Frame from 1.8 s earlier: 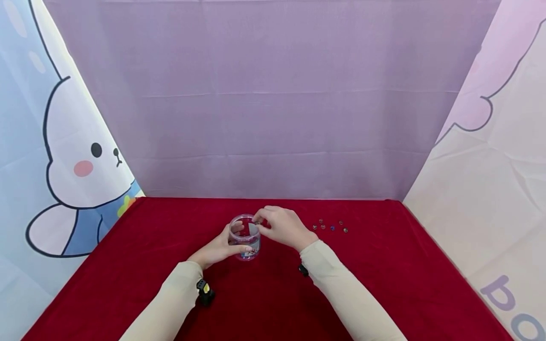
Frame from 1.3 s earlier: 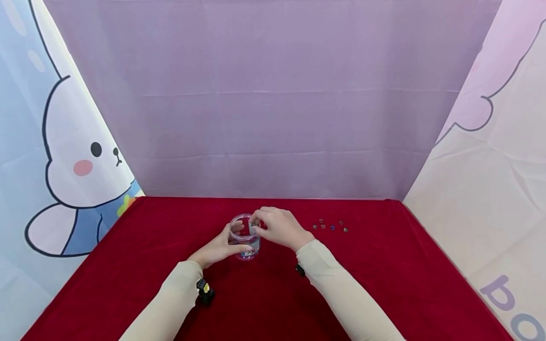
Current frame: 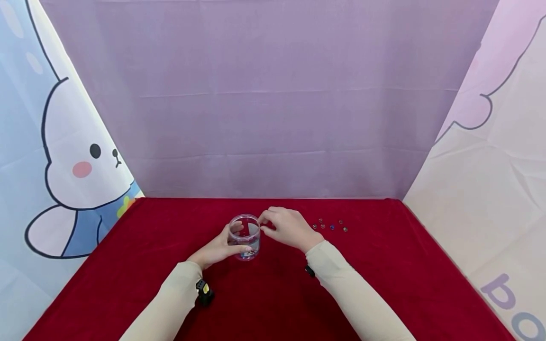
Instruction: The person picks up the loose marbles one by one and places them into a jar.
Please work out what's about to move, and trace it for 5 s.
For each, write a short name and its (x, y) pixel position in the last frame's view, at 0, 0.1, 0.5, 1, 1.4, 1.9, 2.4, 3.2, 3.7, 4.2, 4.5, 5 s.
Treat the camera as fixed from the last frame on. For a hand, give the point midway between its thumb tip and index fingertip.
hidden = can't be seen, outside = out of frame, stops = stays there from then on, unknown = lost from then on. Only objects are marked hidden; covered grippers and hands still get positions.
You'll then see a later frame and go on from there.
right hand: (259, 228) (261, 228) (273, 227) (292, 229) (301, 228) (315, 230) (332, 229) (342, 228) (343, 229) stops

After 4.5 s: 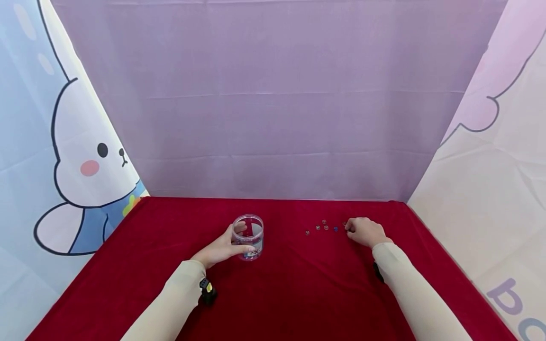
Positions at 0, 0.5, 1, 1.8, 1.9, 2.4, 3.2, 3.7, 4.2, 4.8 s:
green glass marble: (348, 229) (348, 229) (346, 228) (334, 223) (333, 222) (322, 221) (305, 221) (295, 220) (280, 220) (265, 218)
right hand: (346, 233) (346, 234) (344, 234) (333, 225) (331, 224) (322, 223) (304, 223) (293, 222) (278, 222) (262, 220)

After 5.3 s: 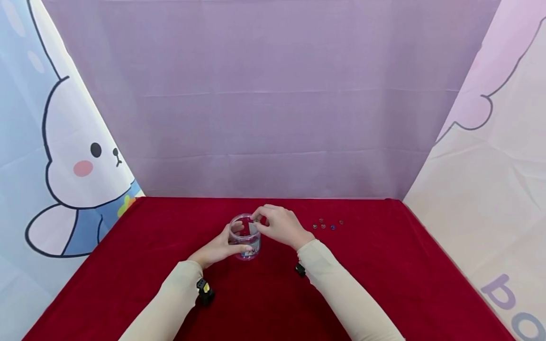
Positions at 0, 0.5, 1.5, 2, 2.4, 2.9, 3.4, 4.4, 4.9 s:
right hand: (252, 224) (250, 226) (270, 225) (283, 226) (298, 228) (312, 229) (321, 230) (330, 228) (330, 228)

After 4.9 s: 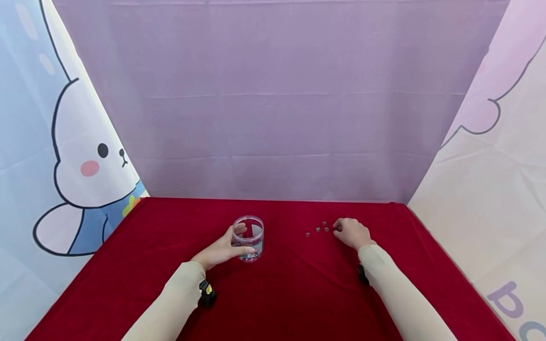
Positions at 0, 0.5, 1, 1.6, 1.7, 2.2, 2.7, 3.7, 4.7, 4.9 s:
blue glass marble: (335, 229) (335, 230) (336, 229) (333, 226) (332, 225) (324, 221) (314, 219) (294, 220) (274, 223) (270, 223)
right hand: (333, 231) (333, 232) (334, 232) (330, 228) (329, 227) (322, 224) (312, 221) (292, 222) (272, 225) (268, 226)

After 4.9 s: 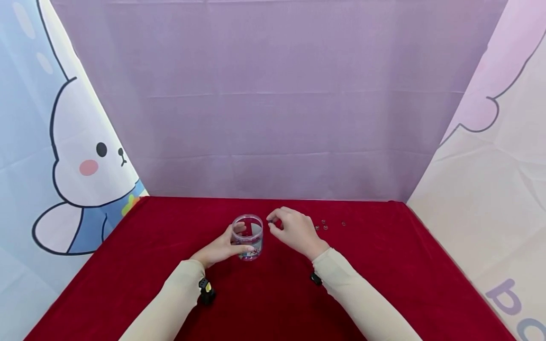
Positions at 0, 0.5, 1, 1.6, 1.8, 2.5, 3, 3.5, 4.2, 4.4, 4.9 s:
blue glass marble: (270, 222) (260, 224) (254, 228) (250, 229) (250, 229) hidden hidden hidden hidden hidden hidden
right hand: (267, 224) (258, 227) (251, 231) (249, 231) (249, 231) (257, 228) (271, 227) (285, 226) (305, 226) (311, 226) (325, 226)

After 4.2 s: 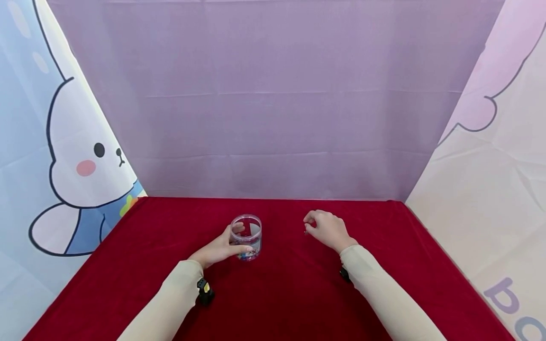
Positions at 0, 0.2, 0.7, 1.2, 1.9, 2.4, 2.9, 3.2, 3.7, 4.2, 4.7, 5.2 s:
dark glass marble: hidden hidden hidden hidden hidden (341, 222) (341, 222) (342, 223) (339, 224) (334, 223) (327, 223) (320, 220)
right hand: (304, 226) (310, 226) (324, 226) (337, 223) (341, 223) (340, 225) (340, 226) (340, 226) (338, 227) (332, 226) (327, 225) (318, 223)

